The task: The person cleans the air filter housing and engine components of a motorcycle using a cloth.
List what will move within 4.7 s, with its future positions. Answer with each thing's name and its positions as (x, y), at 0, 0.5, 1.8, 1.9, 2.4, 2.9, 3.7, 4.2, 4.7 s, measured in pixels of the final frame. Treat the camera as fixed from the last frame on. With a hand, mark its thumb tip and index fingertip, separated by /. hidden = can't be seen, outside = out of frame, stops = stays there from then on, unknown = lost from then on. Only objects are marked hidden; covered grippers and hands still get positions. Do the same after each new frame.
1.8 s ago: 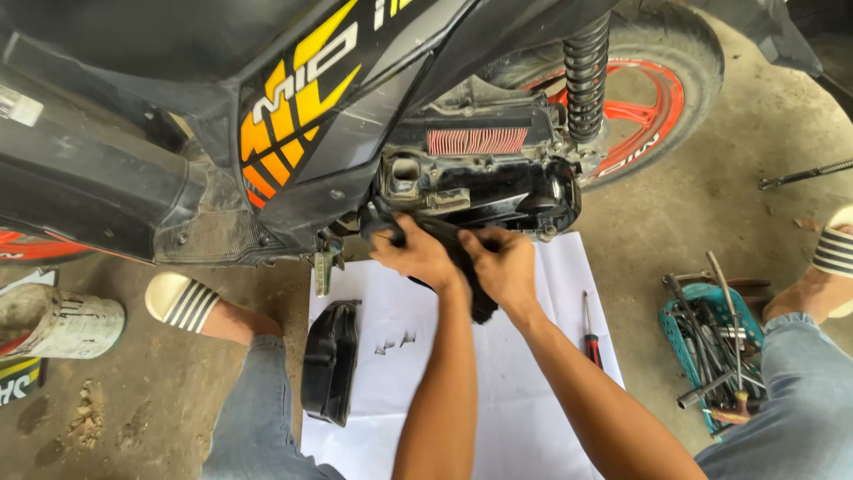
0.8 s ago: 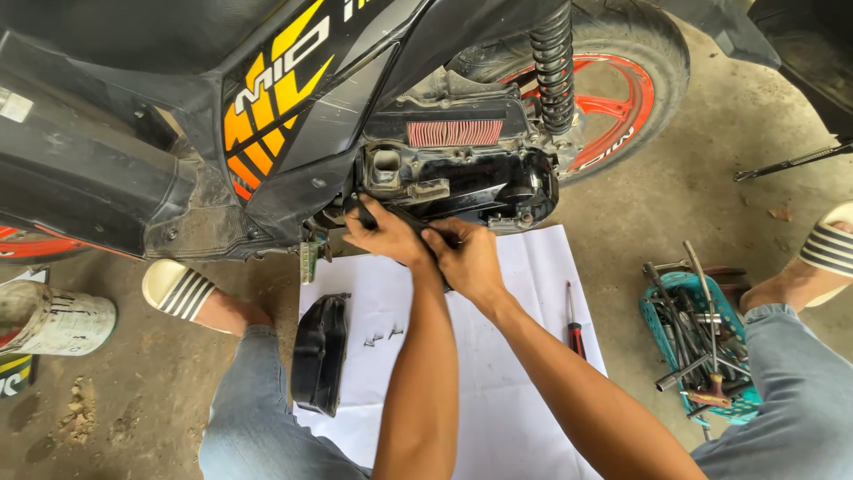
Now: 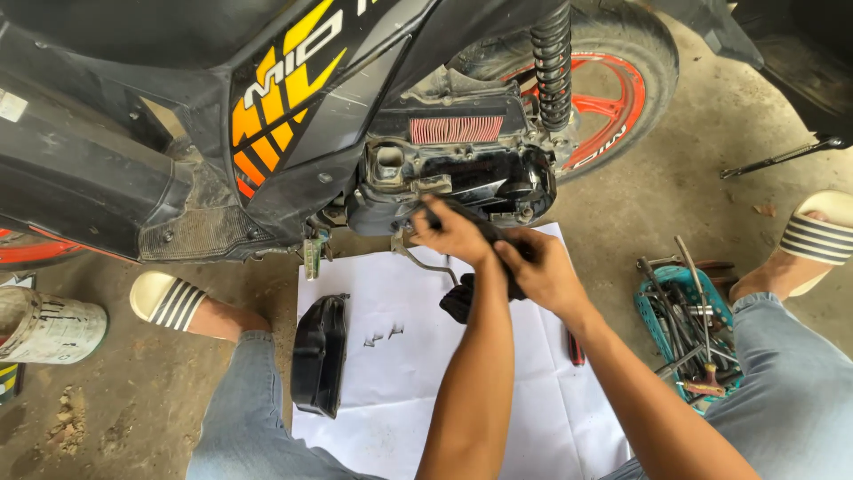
black cloth: (482, 247) (490, 253) (462, 204) (515, 188) (444, 187) (402, 176) (423, 219) (446, 206) (367, 259)
left hand: (438, 191)/(444, 202) (452, 197)/(458, 214) (360, 283)/(350, 250) (351, 290)/(341, 254) (334, 290)/(324, 257) (329, 299)/(320, 264) (349, 297)/(338, 259) (345, 305)/(334, 271) (348, 307)/(340, 274)
right hand: (502, 245)/(500, 240) (508, 236)/(505, 237) (486, 173)/(458, 167) (487, 153)/(476, 149) (468, 194)/(461, 180) (427, 193)/(422, 192) (377, 169)/(361, 140) (435, 184)/(450, 175) (352, 223)/(348, 209)

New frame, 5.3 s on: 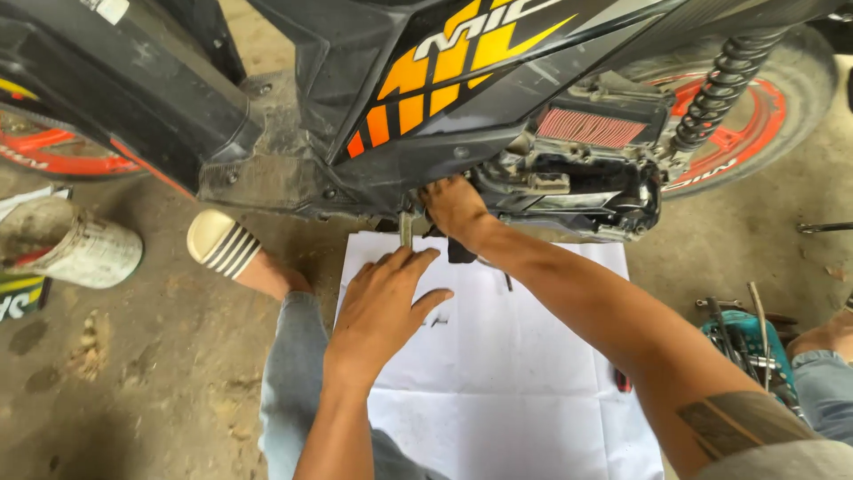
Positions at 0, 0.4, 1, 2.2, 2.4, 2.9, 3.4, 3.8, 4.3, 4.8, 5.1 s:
black cloth: (457, 248) (459, 253) (546, 186) (567, 128) (609, 174) (585, 153) (534, 161) (525, 141) (524, 146) (589, 177) (576, 152)
left hand: (446, 301)/(436, 259) (448, 299)/(436, 256) (469, 310)/(460, 267) (475, 317)/(469, 274) (468, 318)/(461, 274) (464, 321)/(458, 278) (482, 333)/(475, 298) (473, 335)/(466, 291) (484, 331)/(479, 291) (482, 327)/(478, 287) (497, 335)/(493, 293)
right hand: (435, 208)/(429, 198) (441, 219)/(433, 203) (531, 152)/(508, 128) (569, 157)/(556, 141) (616, 169)/(599, 150) (594, 160)/(574, 139) (519, 146)/(502, 131) (551, 158)/(547, 130) (542, 162)/(531, 122) (634, 171)/(607, 147) (589, 161)/(577, 134)

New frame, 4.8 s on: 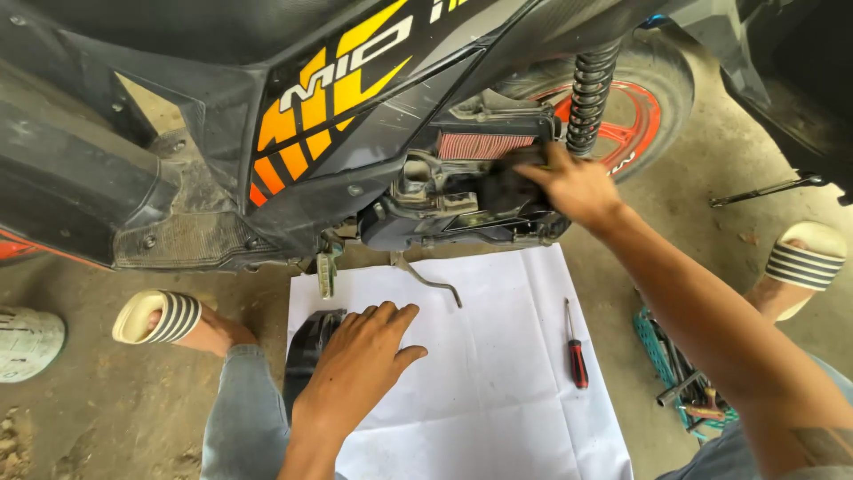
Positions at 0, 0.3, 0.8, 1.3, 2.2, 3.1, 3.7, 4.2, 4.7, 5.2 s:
black cloth: (510, 184) (496, 162) (556, 181) (552, 180) (547, 190) (493, 207) (497, 213) (496, 211) (488, 205) (502, 226)
left hand: (420, 345)/(412, 305) (436, 350)/(429, 309) (411, 343)/(400, 303) (414, 340)/(405, 301) (418, 343)/(408, 303) (451, 347)/(448, 302) (436, 355)/(430, 312) (431, 353)/(424, 312) (444, 358)/(438, 312) (417, 352)/(410, 310)
right hand: (549, 173)/(521, 154) (504, 170)/(488, 147) (560, 173)/(558, 145) (558, 172)/(544, 152) (552, 188)/(547, 172) (497, 194)/(506, 201) (500, 201)/(502, 191) (500, 193)/(486, 175) (488, 189)/(454, 181) (519, 207)/(513, 199)

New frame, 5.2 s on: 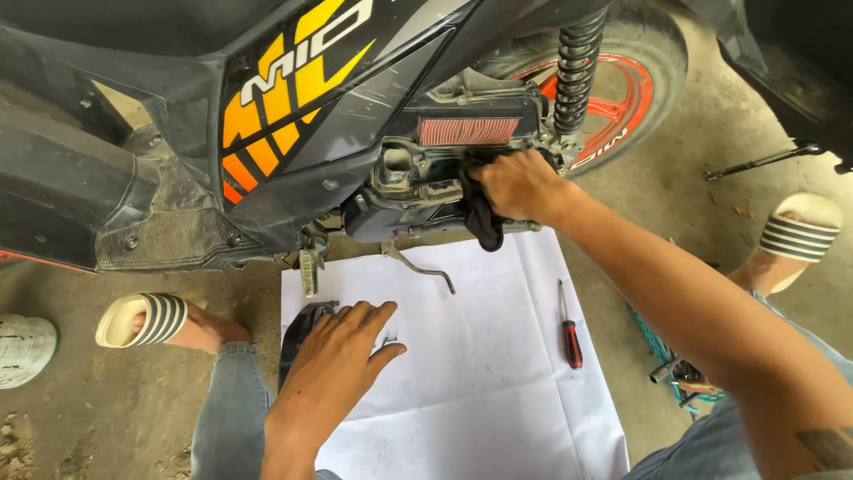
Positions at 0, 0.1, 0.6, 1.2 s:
black cloth: (480, 211) (495, 205) (635, 275) (622, 258)
left hand: (399, 346)/(390, 304) (398, 346)/(389, 303) (435, 224)/(411, 195) (433, 96)/(361, 108)
right hand: (501, 188)/(495, 181) (530, 198)/(534, 195) (627, 261)/(625, 250) (550, 152)/(559, 97)

